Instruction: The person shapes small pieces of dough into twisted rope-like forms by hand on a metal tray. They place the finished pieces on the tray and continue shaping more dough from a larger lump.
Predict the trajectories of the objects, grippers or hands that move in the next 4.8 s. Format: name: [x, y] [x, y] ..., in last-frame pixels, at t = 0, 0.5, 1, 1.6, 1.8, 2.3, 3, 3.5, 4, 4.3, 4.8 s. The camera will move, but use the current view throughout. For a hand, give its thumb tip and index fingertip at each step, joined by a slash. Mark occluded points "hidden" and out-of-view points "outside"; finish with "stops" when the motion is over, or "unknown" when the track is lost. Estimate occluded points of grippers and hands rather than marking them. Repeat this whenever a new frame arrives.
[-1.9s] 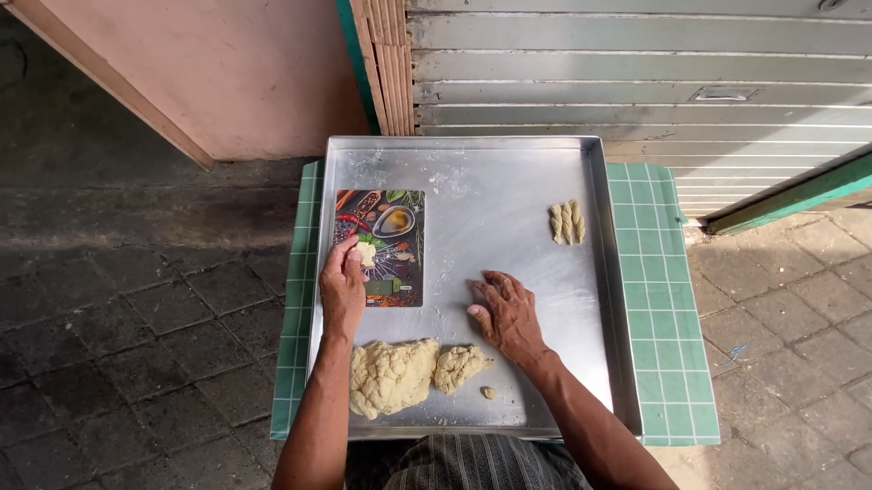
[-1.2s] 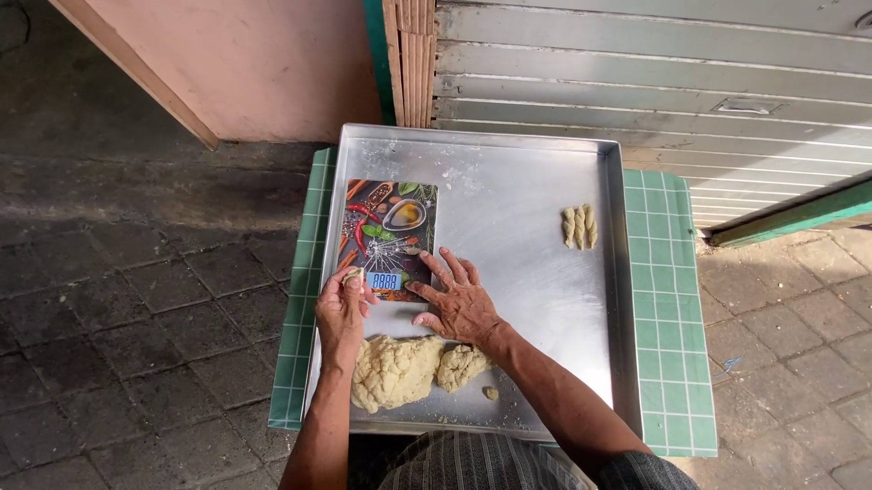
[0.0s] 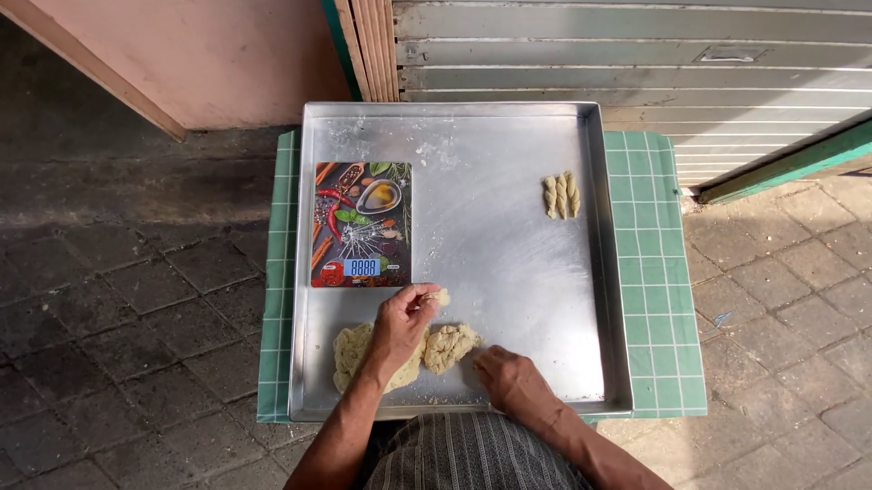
small dough piece: [440, 297] [462, 314] [482, 319] [371, 214] [363, 218] [363, 218] [363, 218] [363, 218] [385, 223] [449, 303] [482, 320]
tiny dough scrap: [477, 362] hidden hidden [480, 303] [480, 302] [483, 304] [480, 302] [476, 305] hidden hidden hidden
left hand: [432, 303]/[438, 293] [470, 322]/[466, 299] [471, 318]/[481, 312] [368, 213]/[370, 202] [346, 209]/[346, 192] [248, 245]/[259, 216] [231, 249]/[254, 220] [353, 233]/[343, 211] [383, 223]/[389, 221] [448, 298]/[452, 292] [468, 323]/[464, 306]
right hand: [478, 368]/[472, 365] [467, 317]/[467, 312] [488, 311]/[483, 307] [487, 303]/[485, 305] [490, 303]/[480, 293] [486, 290]/[485, 293] [484, 287]/[480, 289] [477, 291]/[478, 297] [478, 317]/[472, 303] [440, 315]/[448, 290] [486, 320]/[481, 313]

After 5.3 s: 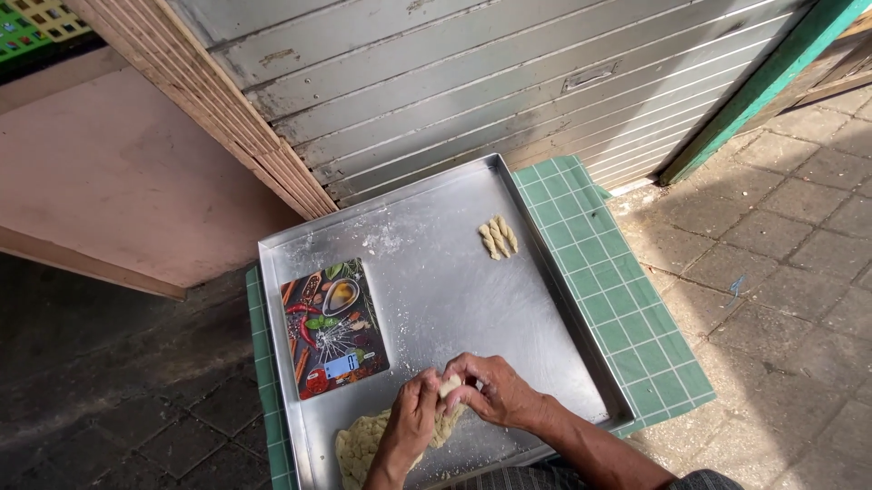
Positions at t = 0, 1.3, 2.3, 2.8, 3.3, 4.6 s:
small dough piece: [450, 387] [451, 374] [444, 361] [448, 368] [450, 356] [446, 367]
left hand: [435, 378]/[448, 401] [440, 355]/[438, 367] [429, 360]/[441, 364] [426, 359]/[452, 362] [442, 361]/[453, 356] [430, 360]/[446, 358]
right hand: [450, 394]/[446, 381] [450, 377]/[438, 358] [443, 360]/[443, 365] [451, 371]/[451, 363] [457, 345]/[449, 352] [442, 373]/[445, 369]

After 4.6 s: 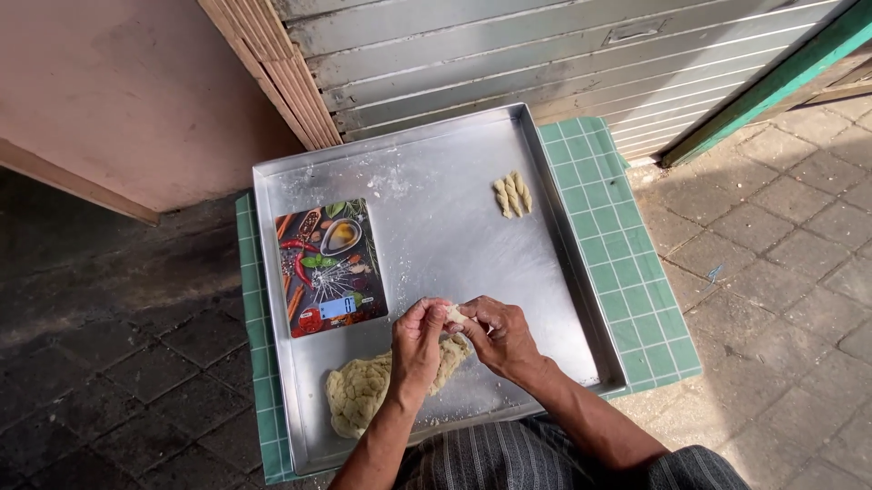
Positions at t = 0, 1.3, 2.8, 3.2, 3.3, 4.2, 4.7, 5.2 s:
small dough piece: [455, 314] [454, 313] [460, 297] [458, 300] [456, 299] [464, 301] stops
left hand: [439, 306]/[453, 306] [443, 318]/[457, 309] [449, 298]/[456, 323] [442, 296]/[454, 291] [442, 292]/[457, 293] [455, 305]/[458, 288] [458, 299]/[463, 296] [463, 298]/[471, 294]
right hand: [449, 320]/[453, 317] [467, 309]/[460, 311] [466, 299]/[458, 295] [467, 299]/[459, 295] [466, 296]/[466, 287] [470, 296]/[469, 291] [477, 299]/[467, 302] [469, 292]/[469, 306]

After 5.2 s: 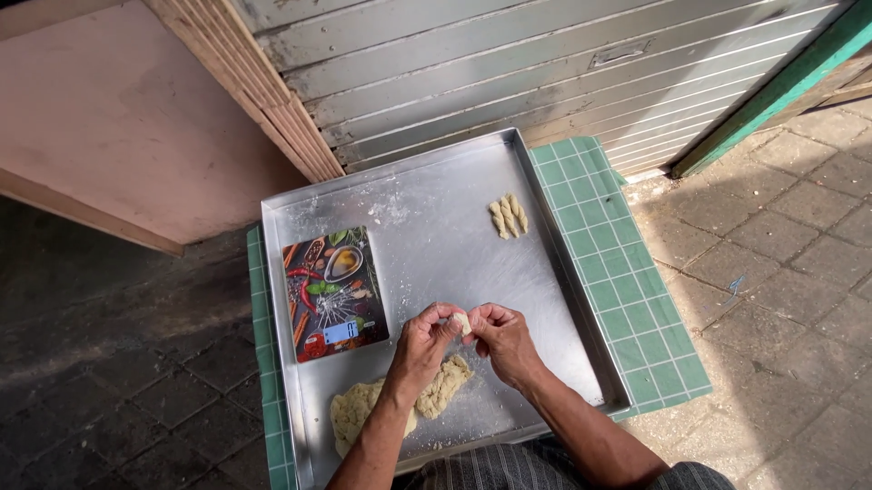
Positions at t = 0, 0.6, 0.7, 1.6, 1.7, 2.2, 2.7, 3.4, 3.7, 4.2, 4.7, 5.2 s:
small dough piece: [462, 324] [454, 315] [452, 313] [468, 319] [467, 320] [454, 311] [453, 322] [453, 323] [456, 329] [453, 338] stops
left hand: [457, 319]/[466, 315] [448, 318]/[452, 304] [449, 319]/[442, 289] [454, 324]/[466, 314] [465, 325]/[472, 321] [452, 318]/[454, 304] [440, 325]/[453, 318] [439, 316]/[452, 318] [444, 326]/[449, 319] [444, 345]/[463, 338] [446, 343]/[452, 324] [452, 342]/[460, 331]
right hand: [465, 313]/[466, 327] [464, 313]/[468, 304] [467, 307]/[460, 307] [467, 317]/[466, 316] [469, 318]/[471, 320] [466, 319]/[452, 312] [451, 329]/[459, 312] [443, 335]/[448, 320] [455, 331]/[455, 324] [452, 341]/[457, 335] [453, 348]/[460, 344] [461, 328]/[460, 331]

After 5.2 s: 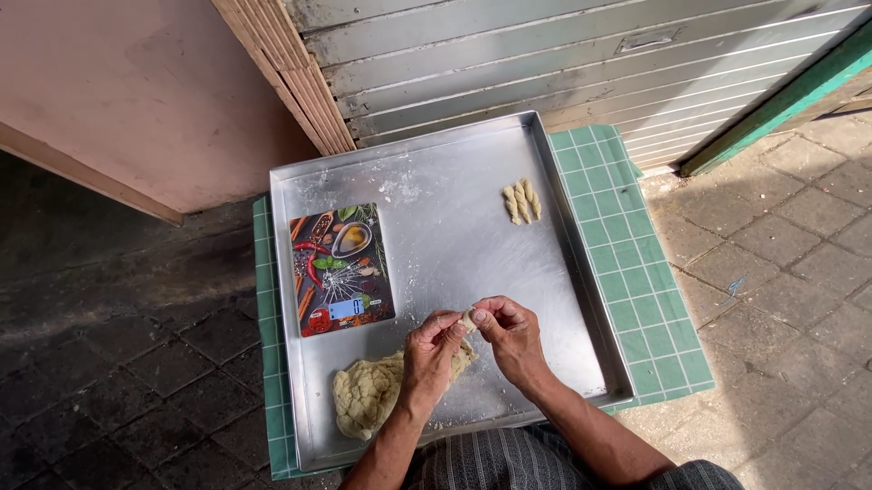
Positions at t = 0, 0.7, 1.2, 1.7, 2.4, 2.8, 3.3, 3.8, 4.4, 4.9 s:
small dough piece: [469, 320] [465, 326] [465, 317] [452, 313] [464, 302] [454, 314] [450, 303] [458, 315] [465, 306] [450, 300]
left hand: [463, 325]/[470, 315] [458, 316]/[467, 335] [457, 319]/[477, 315] [449, 313]/[456, 321] [464, 312]/[465, 308] [456, 330]/[444, 311] [448, 304]/[452, 307] [445, 304]/[453, 312] [448, 305]/[457, 311] [447, 305]/[448, 294]
right hand: [473, 311]/[471, 315] [463, 335]/[473, 306] [466, 323]/[469, 314] [462, 305]/[449, 322] [468, 301]/[455, 290] [453, 316]/[455, 299] [447, 308]/[442, 310] [455, 322]/[457, 297] [471, 303]/[457, 302] [454, 316]/[458, 293]

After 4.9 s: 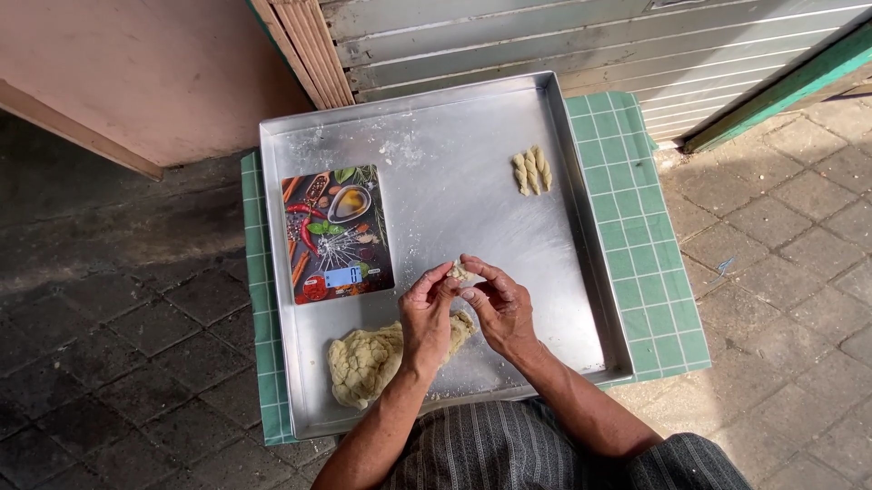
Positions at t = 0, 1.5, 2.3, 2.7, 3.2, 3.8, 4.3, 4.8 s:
small dough piece: [456, 272] [473, 282] [464, 273] [462, 286] [473, 273] [457, 274] [460, 279] [485, 266]
left hand: [454, 278]/[455, 266] [460, 286]/[465, 275] [460, 273]/[461, 277] [466, 295]/[460, 281] [465, 275]/[463, 268] [443, 272]/[455, 271] [445, 269]/[463, 278] [479, 270]/[480, 262]
right hand: [460, 289]/[465, 266] [467, 290]/[475, 262] [465, 277]/[461, 265] [467, 286]/[466, 282] [472, 271]/[470, 267] [465, 265]/[466, 261] [461, 281]/[457, 291] [485, 270]/[483, 268]

